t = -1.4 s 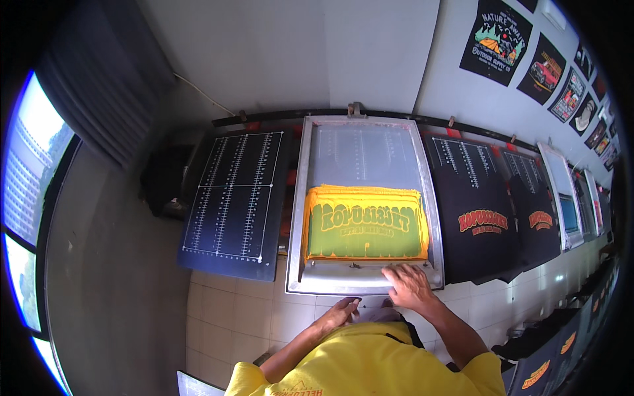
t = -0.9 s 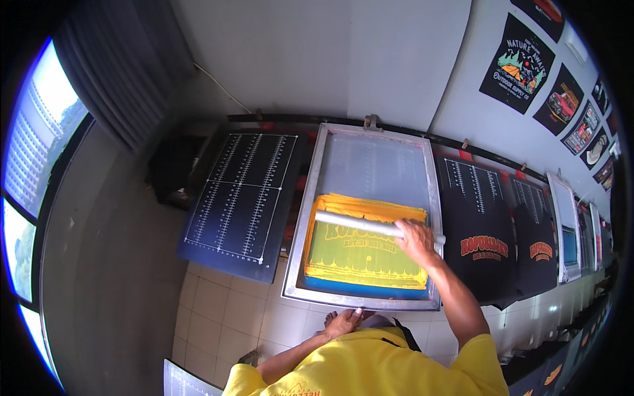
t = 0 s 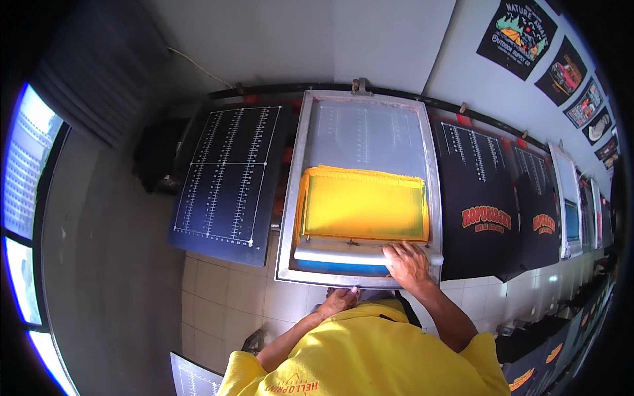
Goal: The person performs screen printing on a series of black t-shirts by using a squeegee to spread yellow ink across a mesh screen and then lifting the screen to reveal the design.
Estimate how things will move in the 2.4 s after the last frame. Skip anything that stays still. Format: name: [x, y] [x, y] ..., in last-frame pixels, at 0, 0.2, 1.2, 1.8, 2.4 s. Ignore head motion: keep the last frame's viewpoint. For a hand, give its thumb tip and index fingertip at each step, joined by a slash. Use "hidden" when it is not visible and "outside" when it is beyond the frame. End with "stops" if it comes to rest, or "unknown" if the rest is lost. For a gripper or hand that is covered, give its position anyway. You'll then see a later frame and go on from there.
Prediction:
squeegee with aluminum handle: [363, 252] [360, 259] [361, 265] [366, 189] [360, 254]
left hand: [358, 287]/[358, 300] [356, 291]/[354, 302] [301, 266]/[311, 253] [309, 188]/[318, 181] [299, 252]/[308, 242]
right hand: [391, 257]/[389, 250] [389, 266]/[387, 260] [418, 272]/[415, 261] [418, 199]/[417, 193] [416, 260]/[414, 249]

